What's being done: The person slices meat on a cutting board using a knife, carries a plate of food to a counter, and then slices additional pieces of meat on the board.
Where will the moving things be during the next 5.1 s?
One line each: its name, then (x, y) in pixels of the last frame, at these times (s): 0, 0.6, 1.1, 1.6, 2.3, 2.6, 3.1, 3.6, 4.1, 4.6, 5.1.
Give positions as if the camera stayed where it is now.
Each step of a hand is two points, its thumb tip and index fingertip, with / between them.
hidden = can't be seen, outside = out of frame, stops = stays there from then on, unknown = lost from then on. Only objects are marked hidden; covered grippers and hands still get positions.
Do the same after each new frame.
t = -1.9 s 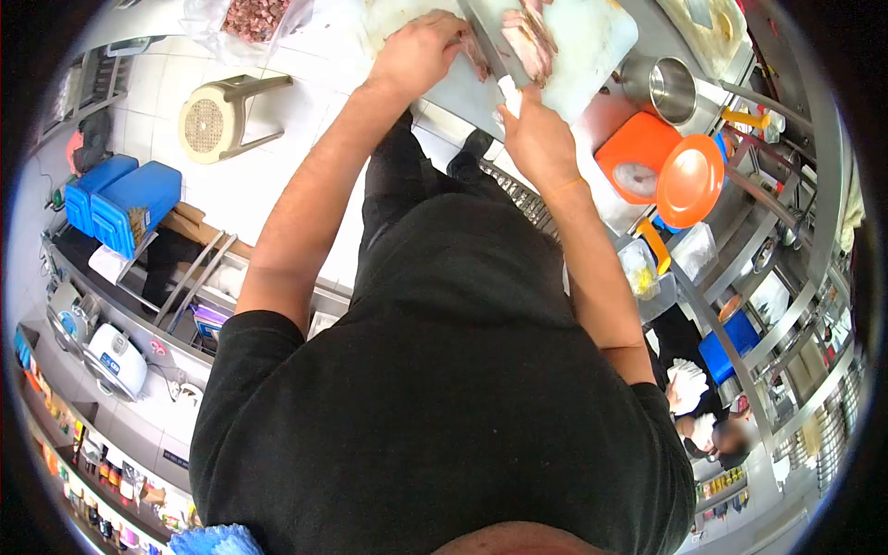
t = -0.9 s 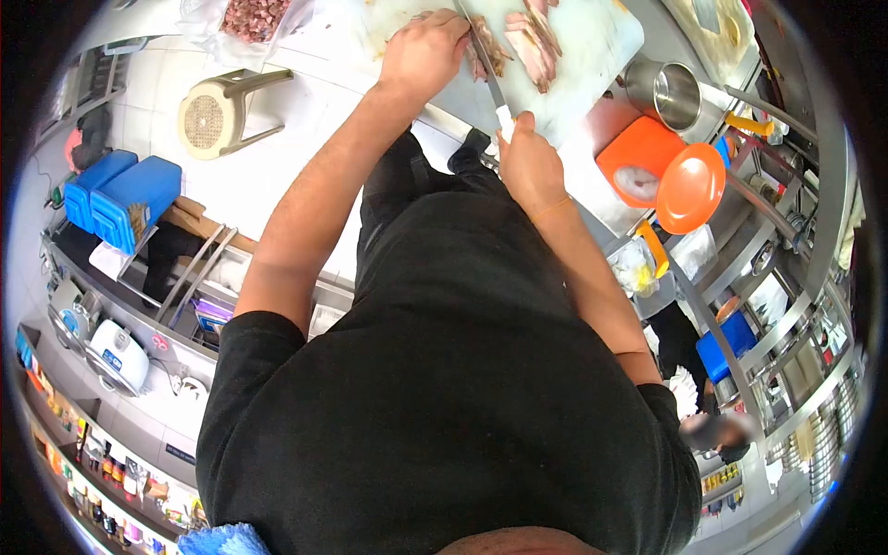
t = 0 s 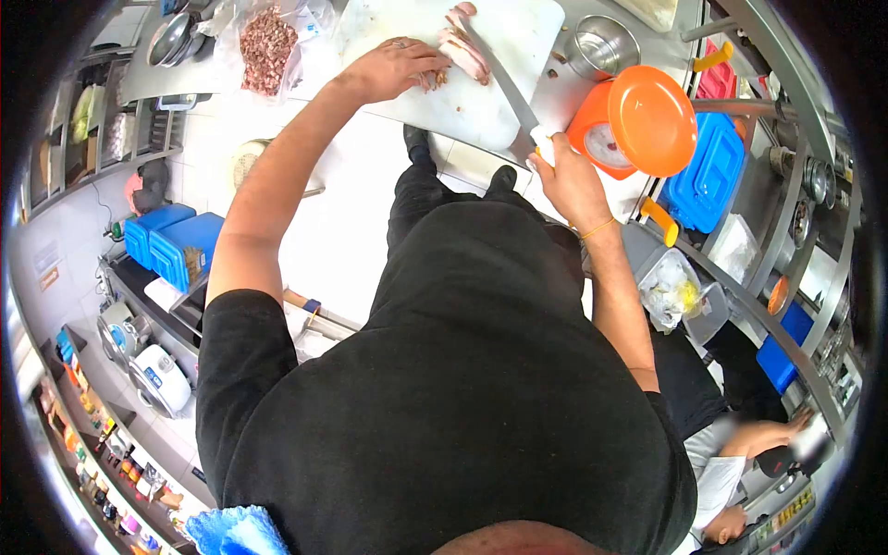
large knife with white handle: (520, 107) (493, 136) (492, 139) (479, 113) (452, 98) (428, 66) (429, 75) (421, 77) (404, 62) (400, 53) (401, 68)
piece of pink meat: (427, 74) (431, 75) (425, 73) (403, 64) (409, 64) (402, 65) (405, 56) (403, 58) (400, 63) stops
left hand: (417, 78)/(447, 60) (435, 87)/(434, 66) (433, 81)/(423, 65) (415, 74)/(399, 53) (410, 64)/(412, 59) (408, 69)/(401, 54) (405, 62)/(403, 58) (395, 66)/(394, 59) (387, 66)/(392, 57) (390, 66)/(393, 59) (384, 69)/(386, 64)
right hand: (534, 159)/(555, 148) (503, 186)/(524, 178) (501, 183)/(522, 176) (494, 160)/(516, 149) (468, 137)/(488, 128) (445, 101)/(464, 95) (446, 111)/(463, 105) (442, 112)/(462, 101) (428, 97)/(447, 87) (420, 88)/(437, 76) (425, 101)/(439, 90)

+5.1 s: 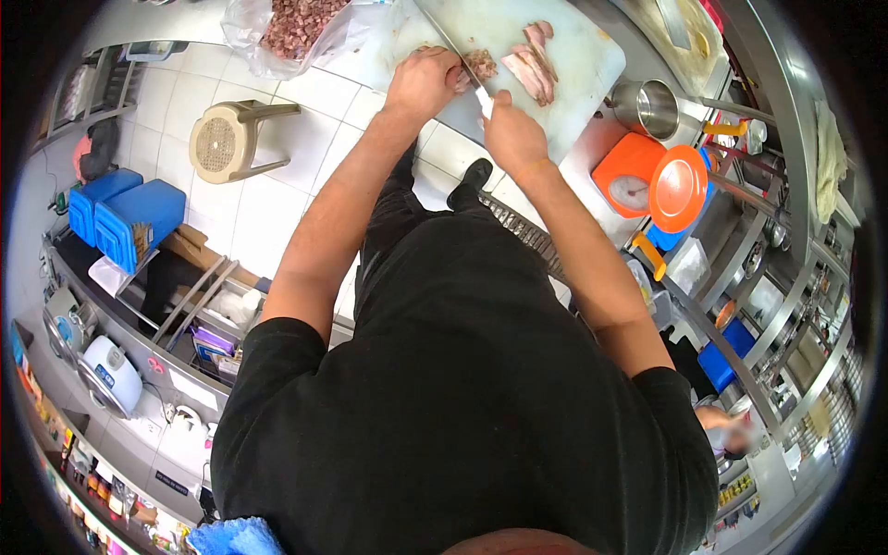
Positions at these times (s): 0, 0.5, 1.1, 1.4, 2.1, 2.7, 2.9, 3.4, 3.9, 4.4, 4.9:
large knife with white handle: (469, 72) (470, 83) (482, 77) (481, 86) (478, 91) (468, 91) (457, 63) (461, 89) (456, 88) (452, 80) (446, 79)
left hand: (453, 68)/(455, 63) (451, 73)/(451, 68) (461, 92)/(455, 71) (457, 87)/(456, 70) (451, 84)/(451, 77) (448, 85)/(451, 73) (448, 83)/(452, 74) (441, 86)/(445, 77) (436, 90)/(440, 77) (428, 91)/(432, 76) (427, 86)/(432, 80)
right hand: (488, 116)/(502, 108) (487, 130)/(502, 123) (495, 121)/(515, 113) (497, 128)/(515, 124) (490, 135)/(511, 127) (476, 133)/(498, 129) (462, 104)/(486, 97) (472, 137)/(493, 128) (463, 137)/(489, 130) (460, 126)/(486, 120) (451, 124)/(475, 118)

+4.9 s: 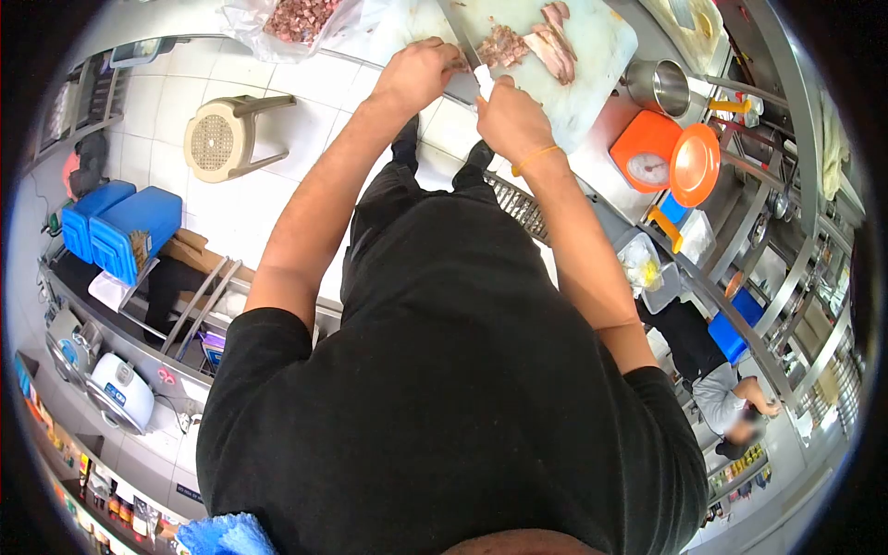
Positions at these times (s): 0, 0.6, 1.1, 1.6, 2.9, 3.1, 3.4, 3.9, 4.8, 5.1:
large knife with white handle: (472, 57) (504, 65) (562, 158) (545, 170) (401, 25) (456, 43) (572, 177) (536, 169) (465, 72) (519, 35)
piece of pink meat: (497, 49) (499, 48) (514, 52) (519, 53) outside hidden hidden hidden hidden hidden
left hand: (451, 65)/(455, 59) (458, 65)/(455, 60) (499, 13)/outside (534, 69)/(526, 29) outside outside outside (467, 31)/(458, 8) outside outside
right hand: (480, 103)/(502, 97) (512, 113)/(533, 111) (556, 198)/(561, 210) (539, 201)/(537, 212) (408, 66)/(434, 69) (454, 87)/(475, 95) (553, 210)/(559, 213) (527, 203)/(529, 206) (459, 105)/(477, 114) (526, 70)/(544, 68)

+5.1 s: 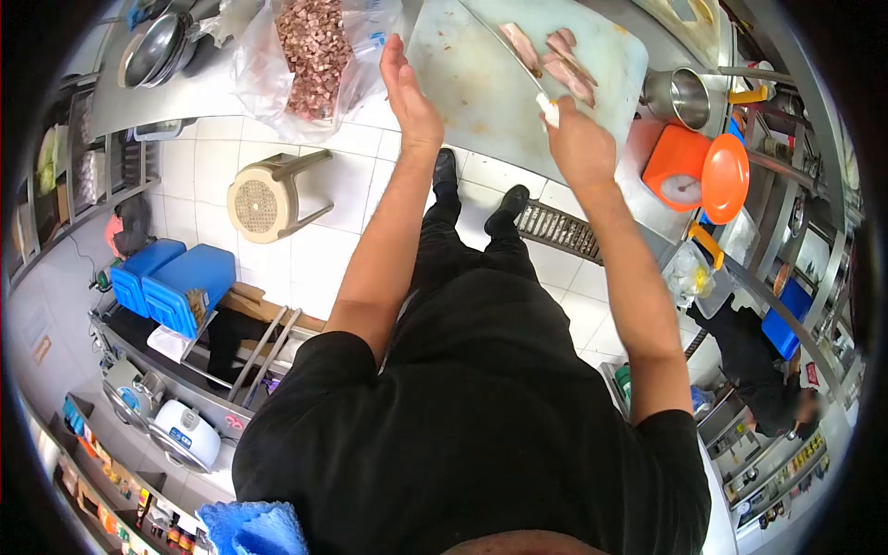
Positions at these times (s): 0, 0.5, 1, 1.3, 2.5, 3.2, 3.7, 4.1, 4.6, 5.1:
large knife with white handle: (531, 80) (543, 161) (476, 171) (471, 155) (635, 169) (642, 161) (590, 149) (571, 149) (571, 143) (567, 140)
strip of pink meat: (569, 79) (569, 79) (569, 79) (569, 79) (569, 79) (576, 86) (504, 111) (515, 107) (520, 110) (521, 112)
left hand: (402, 64)/(391, 38) (405, 73)/(399, 44) (418, 80)/(406, 51) (383, 72)/(369, 30) (491, 43)/(507, 11) (567, 83)/(576, 76) (482, 111)/(500, 96) (497, 106)/(501, 80) (504, 99)/(503, 84) (504, 96)/(501, 84)
right hand: (546, 118)/(563, 111) (553, 194)/(571, 187) (476, 205)/(489, 212) (472, 199)/(484, 202) (625, 209)/(633, 214) (649, 199)/(650, 196) (605, 187)/(615, 176) (586, 185)/(603, 177) (586, 185)/(604, 181) (584, 183)/(603, 174)

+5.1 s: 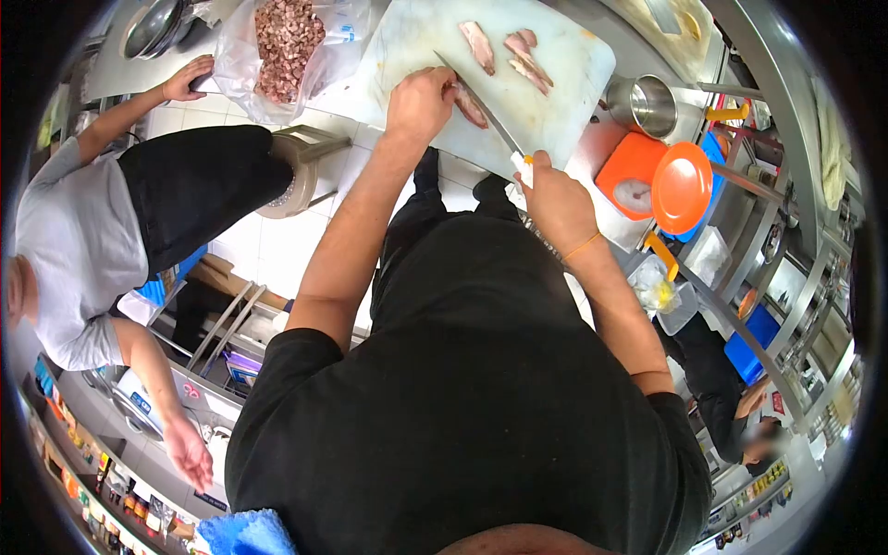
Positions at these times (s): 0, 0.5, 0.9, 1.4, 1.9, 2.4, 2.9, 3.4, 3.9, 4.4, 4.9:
large knife with white handle: (505, 135) (481, 105) (495, 132) (481, 114) (489, 127) (478, 116) (487, 117) (489, 127) (470, 98) (538, 129) (547, 181)
strip of pink meat: (469, 107) (468, 105) (467, 102) (465, 99) (465, 99) (464, 96) (464, 95) (468, 93) (463, 89) (471, 102) (468, 102)
left hand: (452, 90)/(451, 79) (451, 90)/(453, 78) (450, 91)/(446, 82) (448, 88)/(449, 79) (447, 88)/(446, 80) (447, 87)/(449, 81) (444, 94)/(446, 84) (445, 93)/(445, 88) (443, 94)/(447, 88) (457, 97)/(482, 82) (460, 120)/(455, 102)
right hand: (518, 176)/(541, 170) (497, 144)/(515, 137) (513, 177)/(535, 168) (493, 156)/(513, 150) (507, 171)/(527, 165) (487, 155)/(509, 149) (501, 161)/(523, 154) (505, 169)/(526, 160) (485, 135)/(506, 128) (545, 174)/(567, 166) (549, 224)/(569, 220)

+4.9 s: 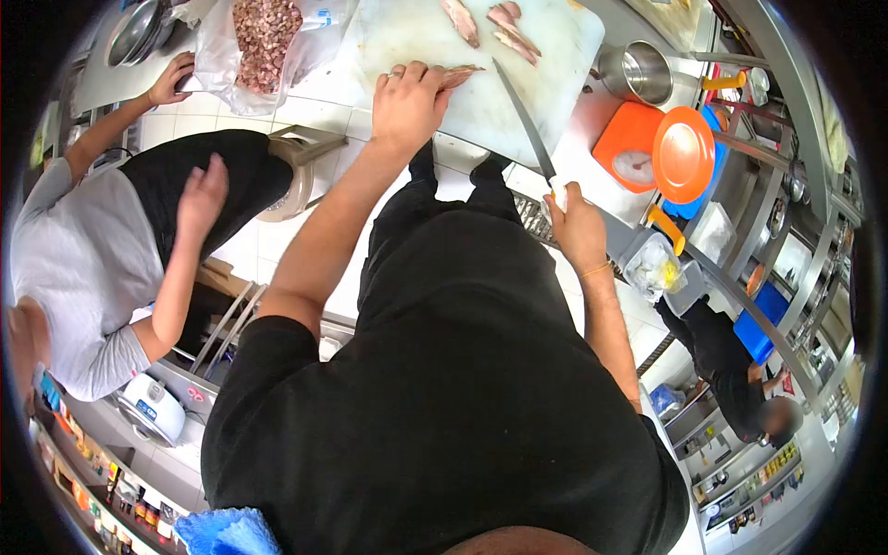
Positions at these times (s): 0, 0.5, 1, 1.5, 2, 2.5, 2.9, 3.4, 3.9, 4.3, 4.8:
large knife with white handle: (541, 153) (532, 142) (513, 131) (517, 126) (489, 92) (488, 111) (478, 74) (457, 70) (469, 102) (457, 66) (469, 104)
left hand: (445, 94)/(439, 76) (463, 83)/(458, 67) (466, 73)/(464, 67) (467, 76)/(462, 66) (469, 77)/(466, 68) (460, 77)/(457, 72) (449, 78)/(442, 69) (450, 79)/(448, 74) (443, 82)/(440, 75) (441, 84)/(432, 65) (441, 90)/(434, 77)
right hand: (547, 198)/(567, 193) (542, 181)/(562, 178) (530, 176)/(542, 169) (534, 168)/(551, 163) (508, 135)/(522, 131) (503, 154)/(518, 145) (495, 117)/(512, 112) (472, 111)/(491, 106) (485, 145)/(507, 139) (472, 108)/(494, 100) (494, 149)/(512, 141)

